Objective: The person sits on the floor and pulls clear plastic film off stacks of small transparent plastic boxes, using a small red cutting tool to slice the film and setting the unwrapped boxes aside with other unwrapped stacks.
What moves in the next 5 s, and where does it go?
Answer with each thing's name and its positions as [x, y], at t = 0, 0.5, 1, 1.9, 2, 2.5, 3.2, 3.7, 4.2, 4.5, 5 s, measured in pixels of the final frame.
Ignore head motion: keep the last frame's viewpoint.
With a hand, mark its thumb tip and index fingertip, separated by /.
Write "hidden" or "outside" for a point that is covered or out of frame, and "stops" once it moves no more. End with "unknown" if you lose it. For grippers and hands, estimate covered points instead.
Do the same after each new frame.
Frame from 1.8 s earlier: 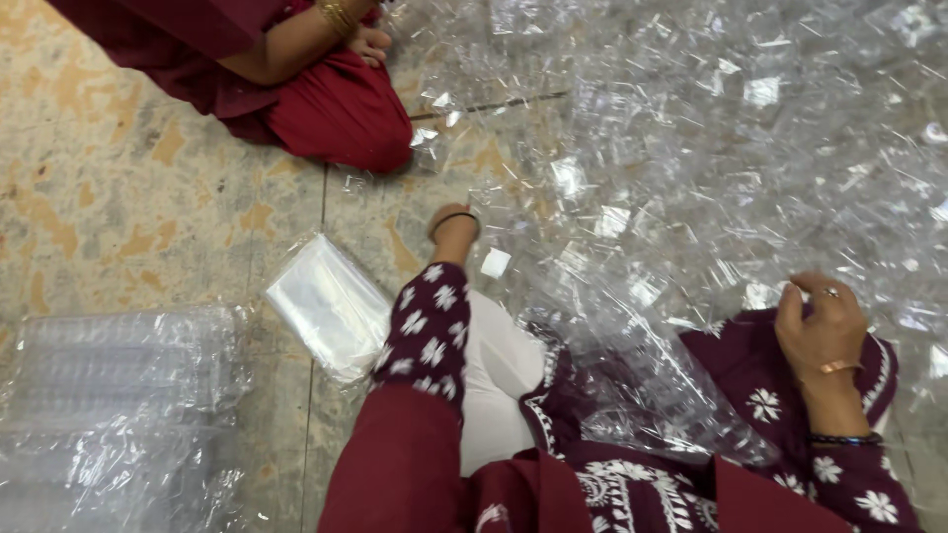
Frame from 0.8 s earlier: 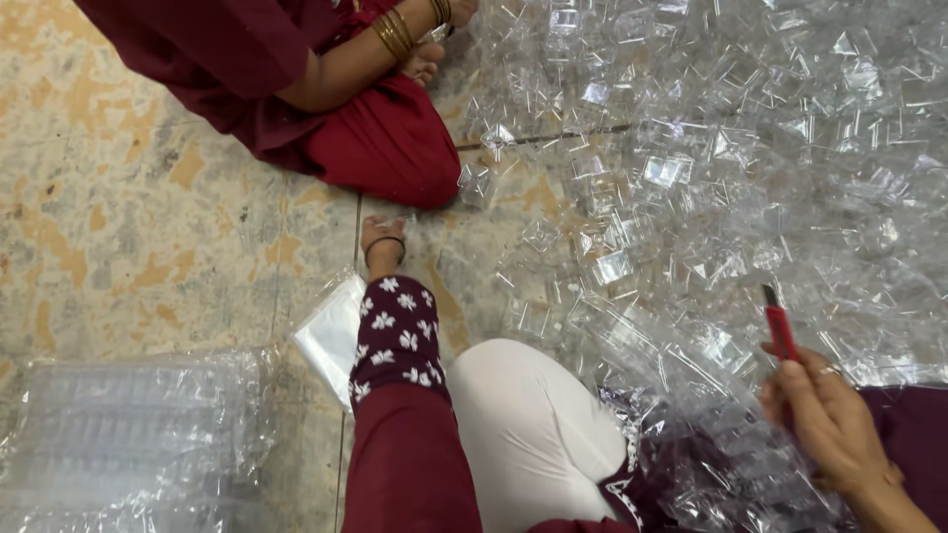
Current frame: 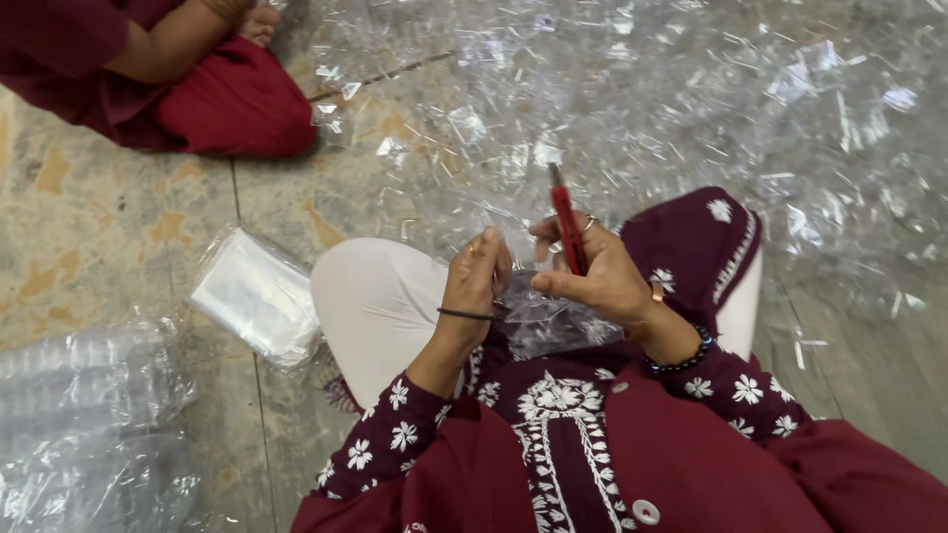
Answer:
red utility knife: [567, 227] [600, 249] [595, 265] [580, 300] [593, 293] [614, 277] [636, 288] [644, 221] [624, 255] [610, 274] [584, 296]
small clear plastic box: [508, 255] [517, 249] [513, 262] [532, 283] [522, 277] [543, 271] [574, 253] [574, 225] [570, 254] [574, 277] [577, 277]
left hand: [489, 233]/[502, 259] [544, 248]/[524, 205] [541, 279]/[526, 246] [562, 310]/[533, 258] [533, 284]/[523, 249] [537, 269]/[523, 233] [554, 227]/[563, 219] [537, 207]/[560, 201] [509, 202]/[535, 168] [521, 224]/[553, 183] [534, 234]/[570, 193]
right hand: [538, 280]/[536, 227] [608, 237]/[575, 233] [579, 296]/[595, 254] [548, 328]/[586, 309] [554, 321]/[587, 306] [592, 273]/[561, 264] [599, 208]/[571, 220] [617, 199]/[613, 209] [623, 267]/[608, 237] [606, 280]/[604, 265] [591, 298]/[577, 305]

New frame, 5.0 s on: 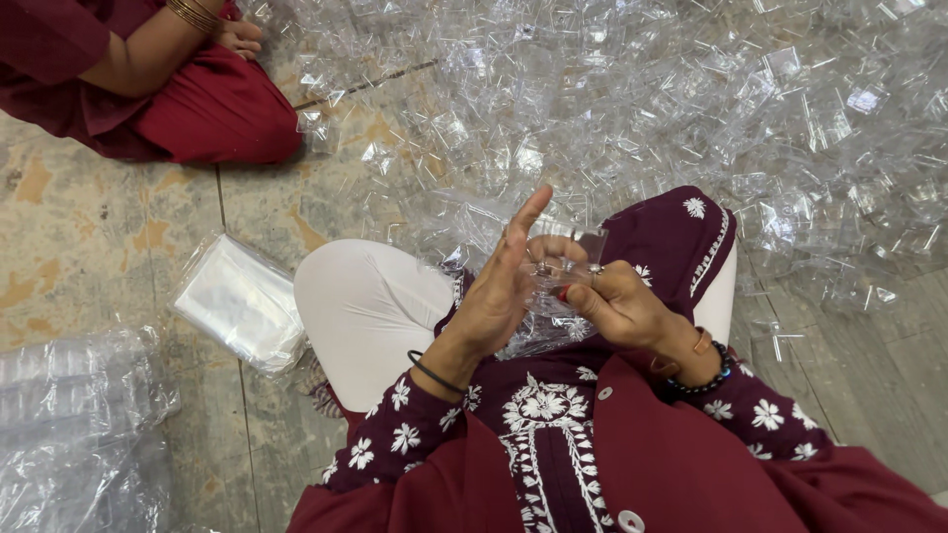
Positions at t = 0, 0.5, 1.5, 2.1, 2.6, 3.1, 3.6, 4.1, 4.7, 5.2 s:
red utility knife: [564, 293] [575, 283] [574, 212] [544, 285] [569, 272] [608, 230] [567, 260] [564, 272] [582, 242] [579, 262]
small clear plastic box: [552, 271] [526, 238] [456, 237] [488, 259] [489, 248] [497, 264] [505, 273] [513, 265] [494, 252] [495, 268]
left hand: [511, 230]/[547, 192] [511, 238]/[505, 162] [456, 269]/[416, 198] [482, 289]/[444, 213] [520, 273]/[439, 207] [527, 273]/[486, 235] [529, 271]/[504, 233] [530, 270]/[510, 229] [513, 276]/[462, 224] [509, 310]/[479, 239]
right hand: [570, 294]/[558, 302] [582, 274]/[591, 309] [574, 223]/[566, 223] [519, 301]/[553, 309] [548, 280]/[565, 302] [588, 241]/[592, 247] [540, 303]/[570, 270] [544, 290]/[566, 291] [582, 252]/[569, 252] [560, 275]/[542, 248]

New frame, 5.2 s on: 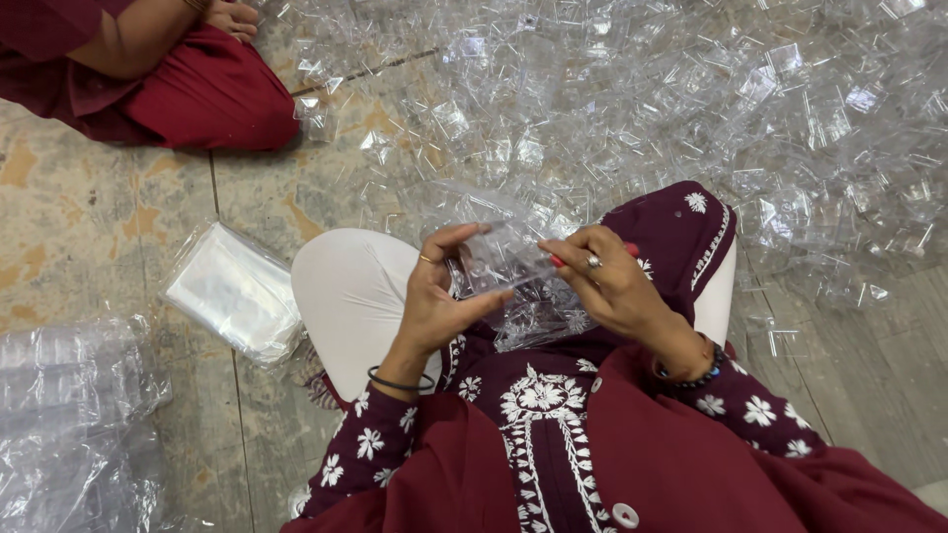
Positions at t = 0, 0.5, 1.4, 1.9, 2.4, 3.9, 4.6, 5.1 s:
red utility knife: [581, 258] [559, 276] [578, 279] [548, 322] [609, 211] [597, 227] [567, 240] [563, 241]
small clear plastic box: [496, 262] [490, 287] [504, 265] [506, 321] [531, 324] stops
small clear plastic box: hidden hidden hidden hidden hidden [531, 220] [516, 237] [510, 235]
left hand: [510, 305]/[481, 233] [453, 295]/[492, 253] [466, 256]/[474, 247] [507, 348]/[499, 297] [518, 318]/[522, 285] [531, 237]/[524, 220] [516, 228]/[511, 209] [508, 237]/[507, 222]
right hand: [561, 270]/[544, 242] [561, 286]/[545, 263] [554, 253]/[543, 259] [529, 333]/[526, 323] [574, 200]/[582, 194] [555, 223]/[550, 223] [536, 234]/[528, 236] [527, 242]/[516, 242]

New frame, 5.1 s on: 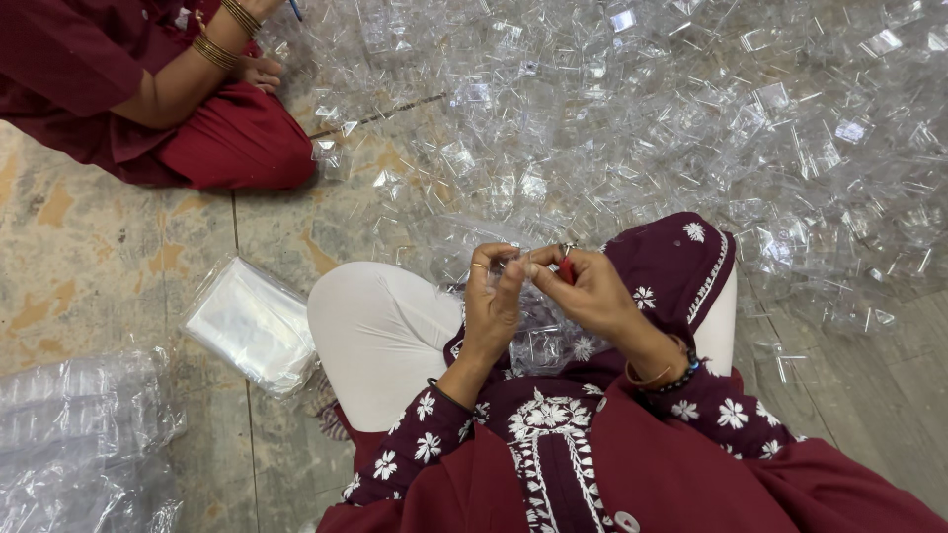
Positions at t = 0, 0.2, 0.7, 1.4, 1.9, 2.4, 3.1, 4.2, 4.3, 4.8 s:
red utility knife: [567, 269] [572, 266] [568, 269] [620, 240] [569, 273] [573, 283] [567, 282] [548, 256] [548, 246] [561, 240]
small clear plastic box: [517, 265] [518, 265] [519, 269] [482, 259] [512, 273] [510, 264] [523, 266] [509, 243] [507, 236] [525, 241]
left hand: [515, 266]/[513, 252] [517, 267]/[515, 253] [526, 275]/[517, 254] [442, 253]/[483, 242] [505, 289]/[506, 253] [446, 241]/[496, 233] [507, 262]/[521, 248] [508, 249]/[508, 221] [506, 247]/[504, 217] [495, 244]/[505, 223]
right hand: [533, 271]/[523, 272] [537, 271]/[527, 275] [536, 278]/[529, 275] [575, 237]/[589, 224] [532, 279]/[532, 266] [530, 293]/[538, 253] [527, 276]/[528, 268] [524, 246]/[528, 243] [526, 237]/[528, 236] [523, 251]/[529, 229]

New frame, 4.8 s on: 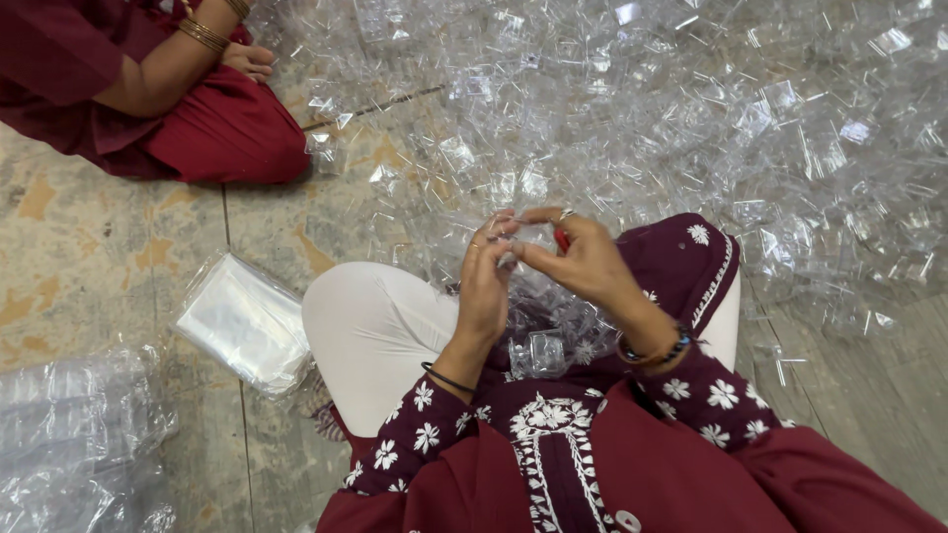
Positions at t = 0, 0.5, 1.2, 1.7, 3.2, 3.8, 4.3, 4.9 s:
red utility knife: [563, 241] [579, 271] [624, 305] [627, 293] [582, 298] [633, 266] [610, 278] [612, 271]
small clear plastic box: [526, 241] [531, 249] [513, 312] [534, 279] [555, 344] [522, 308] [547, 336] [528, 343]
left hand: [496, 245]/[506, 223] [473, 240]/[502, 218] [495, 320]/[490, 299] [519, 291]/[484, 237] [517, 314]/[567, 329] [516, 300]/[513, 285] [519, 305]/[553, 298] [488, 292]/[576, 330]
right hand: [524, 253]/[531, 229] [532, 287]/[549, 208] [582, 319]/[584, 283] [583, 288]/[587, 245] [587, 306]/[567, 307] [603, 273]/[605, 263] [574, 294]/[567, 279] [602, 287]/[588, 270]

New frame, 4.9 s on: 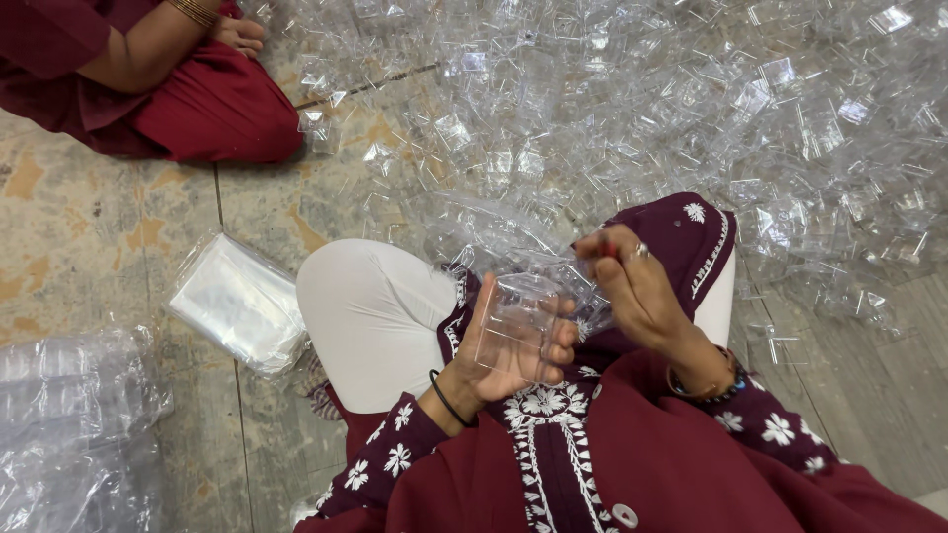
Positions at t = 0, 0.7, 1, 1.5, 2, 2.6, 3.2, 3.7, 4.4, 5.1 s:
red utility knife: [609, 250] [575, 301] [632, 303] [586, 282] [582, 270] [664, 208] [629, 165] [596, 228] [585, 219] [582, 231]
small clear plastic box: [524, 323] [539, 340] [533, 316] [525, 291] [523, 291] [527, 326] [514, 322] hidden hidden hidden
small clear plastic box: hidden hidden hidden hidden hidden hidden [606, 182] [536, 219] [483, 237] [490, 244]
left hand: [485, 272]/[572, 309] [507, 287]/[585, 337] [493, 271]/[556, 282] [541, 300]/[503, 259] [555, 303]/[503, 262] [535, 349]/[512, 294] [503, 283]/[494, 274] [551, 240]/[511, 202] [508, 242]/[464, 215] [504, 238]/[469, 223]
right hand: [599, 266]/[585, 249] [584, 303]/[578, 325] [645, 294]/[644, 336] [595, 293]/[586, 264] [585, 277]/[581, 251] [639, 214]/[657, 206] [605, 180]/[625, 158] [561, 228]/[567, 210] [588, 234]/[584, 229] [576, 244]/[581, 229]

